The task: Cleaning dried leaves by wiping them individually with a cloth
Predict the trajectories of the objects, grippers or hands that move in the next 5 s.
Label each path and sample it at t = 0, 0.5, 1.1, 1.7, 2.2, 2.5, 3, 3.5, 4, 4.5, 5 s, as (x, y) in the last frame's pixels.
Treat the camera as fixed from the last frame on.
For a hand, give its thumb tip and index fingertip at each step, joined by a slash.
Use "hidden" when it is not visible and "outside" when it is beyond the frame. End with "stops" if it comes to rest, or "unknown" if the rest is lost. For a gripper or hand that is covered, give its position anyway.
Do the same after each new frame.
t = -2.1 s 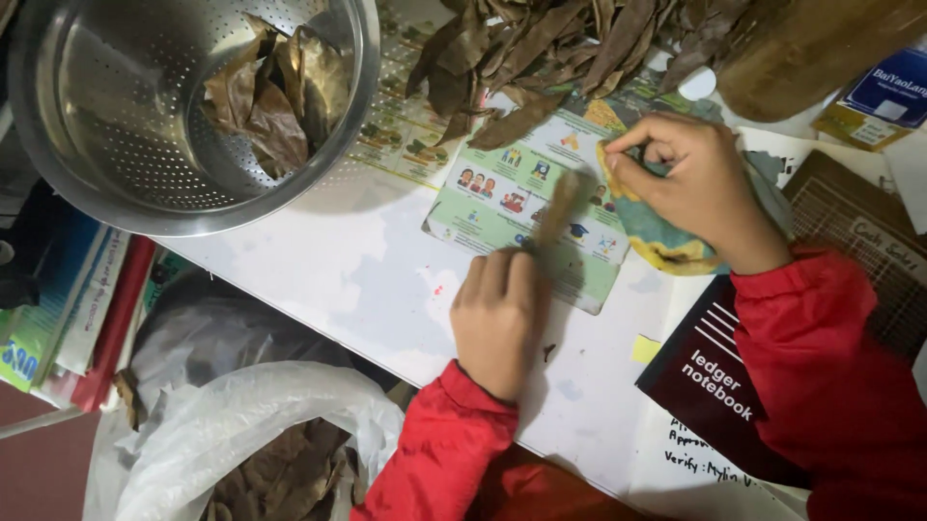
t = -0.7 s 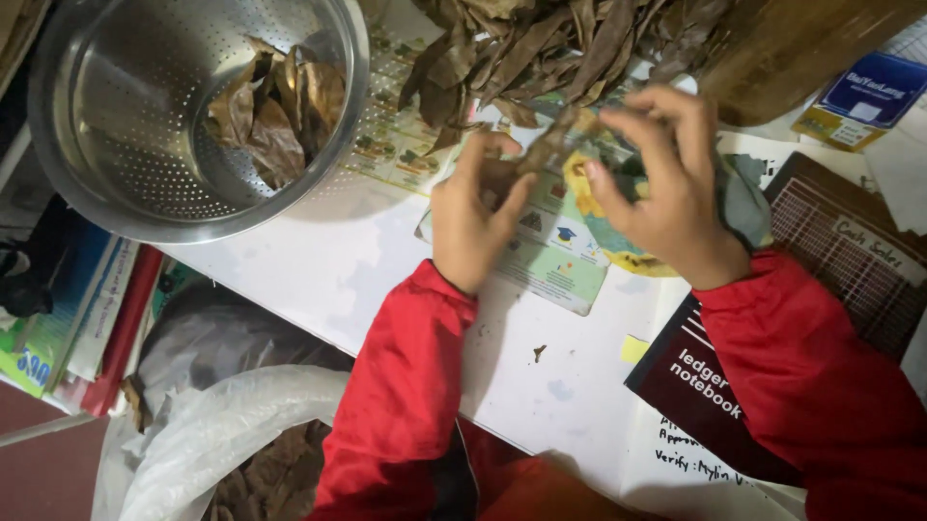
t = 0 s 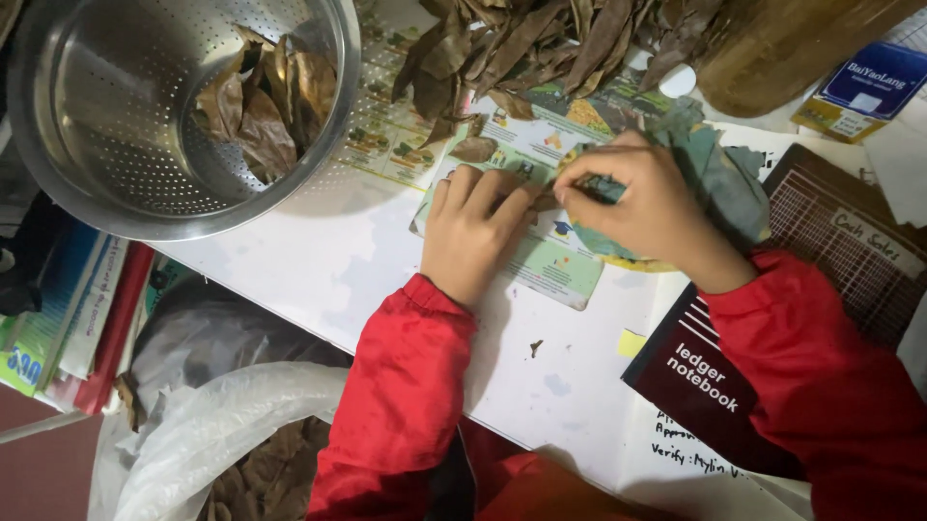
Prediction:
blue-green and yellow cloth: (695, 188) (695, 188) (642, 196) (622, 179) (609, 178) (622, 169) (624, 162) (625, 171) (634, 167) (629, 187) (628, 168)
dried olive-brown leaf: (542, 200) (548, 203) (533, 221) (522, 219) (538, 213) (533, 212) (526, 220) (524, 222) (527, 229) (523, 213) (523, 229)
left hand: (535, 199)/(533, 194) (547, 210)/(529, 217) (536, 243)/(516, 201) (534, 256)/(537, 168) (560, 266)/(538, 198) (542, 271)/(536, 197) (533, 288)/(535, 194) (536, 290)/(535, 191) (540, 295)/(537, 182) (528, 279)/(530, 256) (525, 272)/(525, 255)
right hand: (559, 197)/(558, 188) (566, 197)/(557, 191) (588, 233)/(580, 188) (564, 233)/(542, 223) (588, 219)/(570, 200) (574, 219)/(558, 223) (567, 225)/(530, 216) (570, 235)/(530, 227) (578, 204)/(556, 194) (590, 239)/(545, 221) (578, 227)/(538, 203)

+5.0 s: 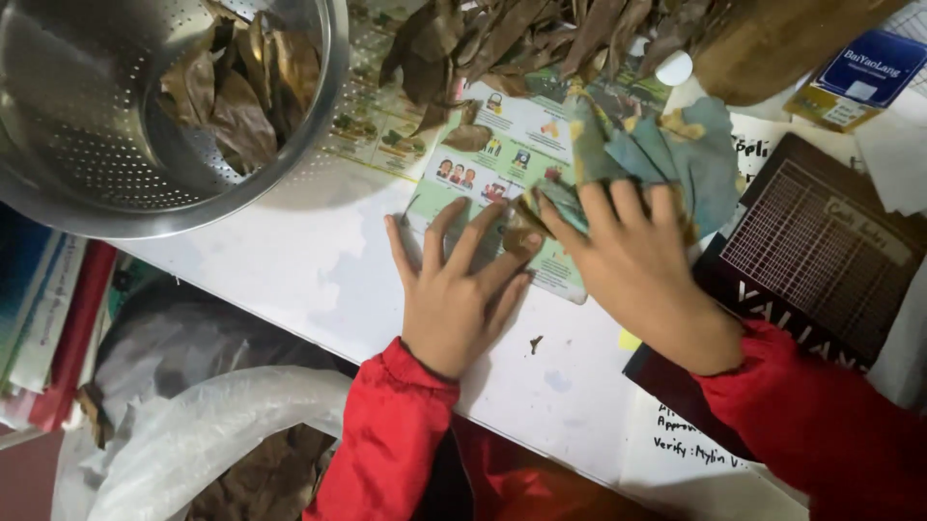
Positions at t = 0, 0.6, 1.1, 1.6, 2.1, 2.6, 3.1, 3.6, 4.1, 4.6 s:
blue-green and yellow cloth: (649, 159) (642, 168) (639, 146) (665, 155) (695, 165) (686, 161) (658, 163) (647, 164) stops
dried olive-brown leaf: (526, 224) (533, 193) (527, 208) (536, 197) (533, 202) (497, 188) (509, 215) (504, 205) (502, 207) (506, 194)
left hand: (529, 269)/(528, 252) (519, 267)/(525, 254) (527, 266)/(535, 244) (534, 239)/(524, 253) (495, 230)/(490, 232) (485, 223)/(481, 213) (506, 253)/(503, 240) (501, 279)/(510, 252) (504, 269)/(508, 254) (509, 277)/(515, 250)
right hand: (581, 222)/(540, 197) (565, 232)/(529, 216) (582, 200)/(535, 155) (578, 182)/(547, 155) (617, 145)/(601, 95) (596, 167)/(563, 117) (551, 203)/(519, 179) (556, 213)/(520, 197) (543, 196)/(506, 165) (571, 224)/(484, 211)

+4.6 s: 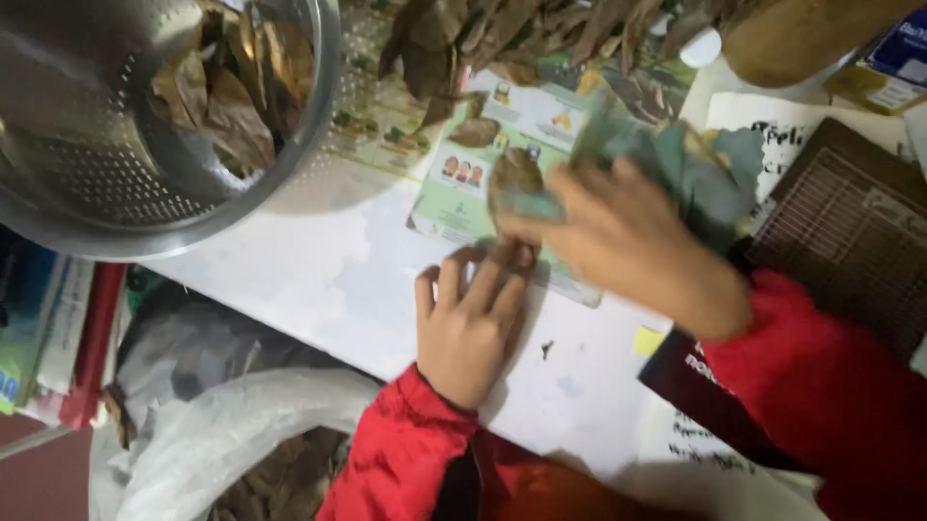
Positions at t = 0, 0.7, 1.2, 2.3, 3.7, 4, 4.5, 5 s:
blue-green and yellow cloth: (666, 166) (657, 164) (690, 172) (687, 228) (729, 216) (745, 229) (763, 226) (752, 306)
dried olive-brown leaf: (516, 200) (521, 212) (537, 220) (516, 231) (391, 280) (185, 92) (203, 123) (203, 123)
left hand: (520, 287)/(526, 259) (520, 278)/(523, 264) (541, 290)/(533, 273) (528, 283)/(513, 239) (418, 247)/(417, 244) (224, 55)/(199, 45) (514, 39)/(498, 4) (529, 161)/(540, 166)
right hand: (586, 227)/(494, 215) (577, 196)/(529, 166) (606, 198)/(559, 152) (587, 235)/(532, 186) (599, 191)/(579, 137) (597, 191)/(577, 134) (596, 196)/(575, 136) (604, 155)/(636, 107)

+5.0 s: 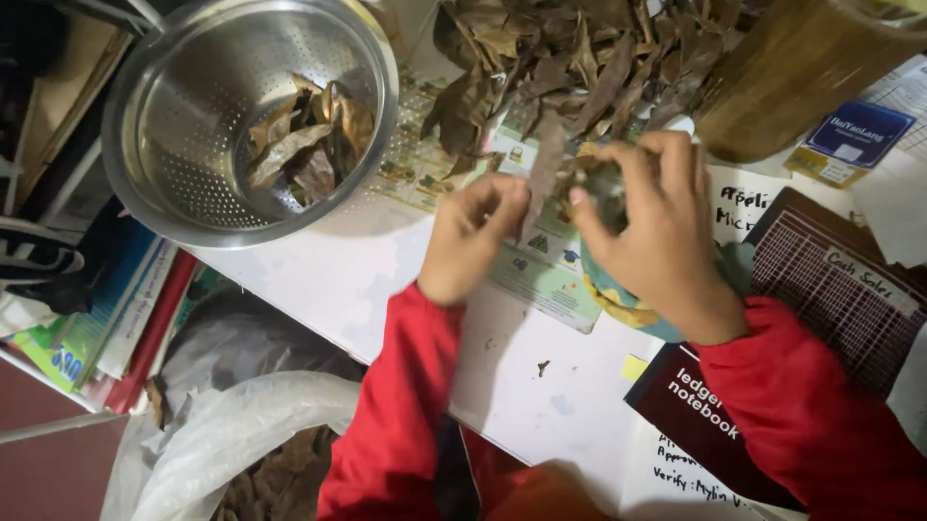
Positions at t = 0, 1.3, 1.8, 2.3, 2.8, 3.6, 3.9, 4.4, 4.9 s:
blue-green and yellow cloth: (659, 282) (659, 282) (659, 282) (659, 282) (657, 237) (629, 236) (632, 233) (628, 229) (602, 231)
pointed dried brown leaf: (543, 171) (541, 252) (530, 256) (523, 255) (525, 264) (511, 258) (519, 261) (515, 261) (508, 271)
left hand: (524, 191)/(534, 197) (560, 274)/(531, 240) (540, 272)/(531, 246) (502, 262)/(516, 221) (524, 287)/(528, 254) (531, 285)/(511, 236) (536, 291)/(511, 235) (511, 286)/(507, 259) (511, 281)/(496, 277)
right hand: (583, 190)/(603, 154) (548, 213)/(543, 223) (533, 229)/(532, 235) (545, 240)/(550, 198) (554, 251)/(547, 236) (544, 258)/(536, 265) (530, 253)/(561, 262) (566, 239)/(542, 222) (545, 252)/(533, 243)

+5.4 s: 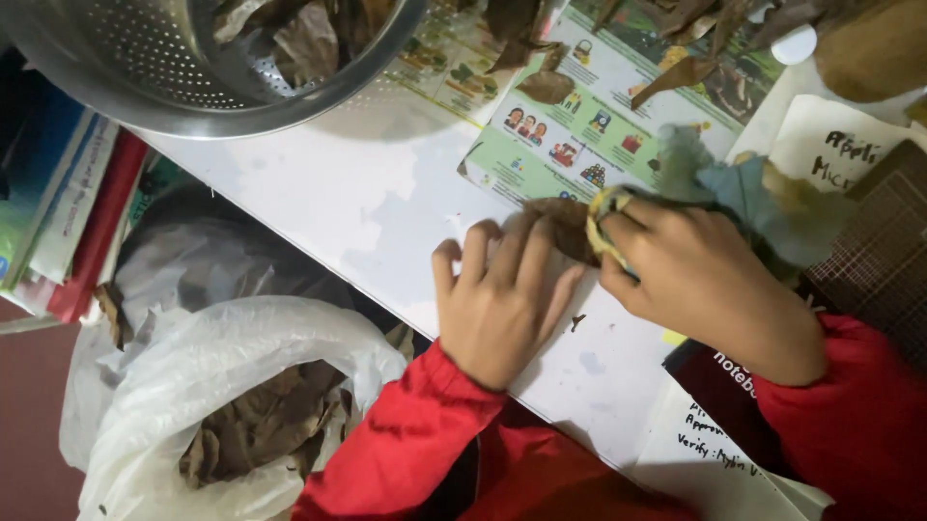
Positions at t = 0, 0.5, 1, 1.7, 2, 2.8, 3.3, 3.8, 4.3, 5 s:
blue-green and yellow cloth: (717, 203) (715, 205) (730, 192) (726, 212) (735, 199) (743, 209) (737, 210) (743, 204) (744, 221) (739, 210)
pointed dried brown leaf: (565, 229) (591, 221) (586, 231) (581, 232) (586, 209) (595, 211) (593, 203) (597, 222) (601, 213) (603, 199)
left hand: (584, 264)/(542, 220) (605, 271)/(588, 175) (606, 272)/(590, 171) (606, 269)/(589, 171) (581, 250)/(595, 231) (586, 245)/(599, 221) (582, 245)/(602, 224) (600, 258)/(591, 200) (606, 279)/(607, 183) (605, 306)/(612, 165)
right hand: (612, 252)/(626, 247) (615, 266)/(597, 263) (636, 221)/(612, 194) (627, 240)/(607, 199) (625, 211)/(610, 182) (636, 219)/(616, 179) (628, 244)/(615, 211) (645, 213)/(618, 170) (656, 248)/(591, 250) (657, 262)/(589, 244)

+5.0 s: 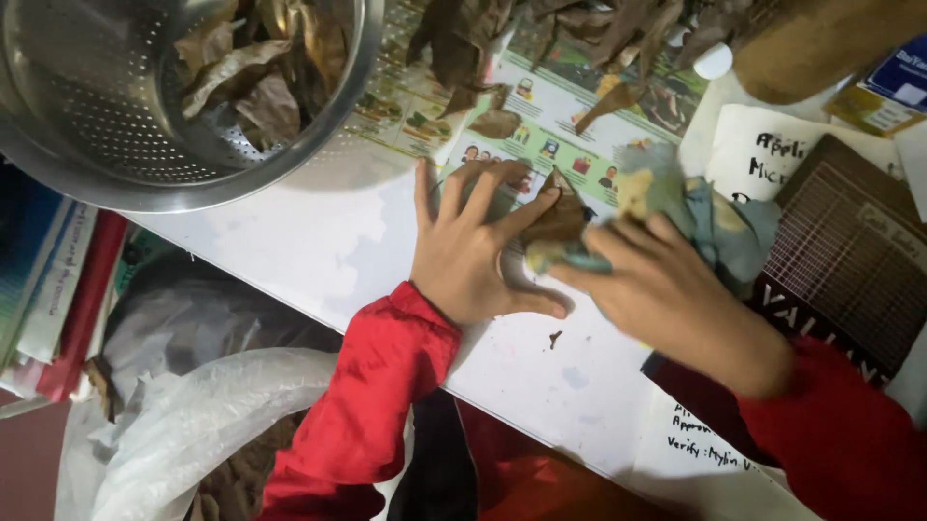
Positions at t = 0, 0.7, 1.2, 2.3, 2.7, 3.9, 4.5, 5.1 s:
blue-green and yellow cloth: (681, 217) (684, 216) (684, 228) (686, 222) (682, 214) (686, 192) (704, 188) (698, 216)
pointed dried brown leaf: (555, 221) (553, 234) (553, 245) (547, 236) (549, 221) (548, 233) (564, 237) (569, 231)
left hand: (572, 321)/(558, 190) (565, 292)/(559, 194) (570, 321)/(558, 216) (511, 269)/(523, 250) (551, 303)/(542, 259) (553, 303)/(546, 264) (556, 312)/(556, 247) (563, 310)/(555, 246)
right hand: (617, 273)/(552, 263) (613, 261)/(570, 246) (608, 294)/(579, 286) (595, 255)/(563, 236) (597, 241)/(555, 219) (591, 211)/(547, 179) (615, 222)/(574, 190) (603, 281)/(578, 253)

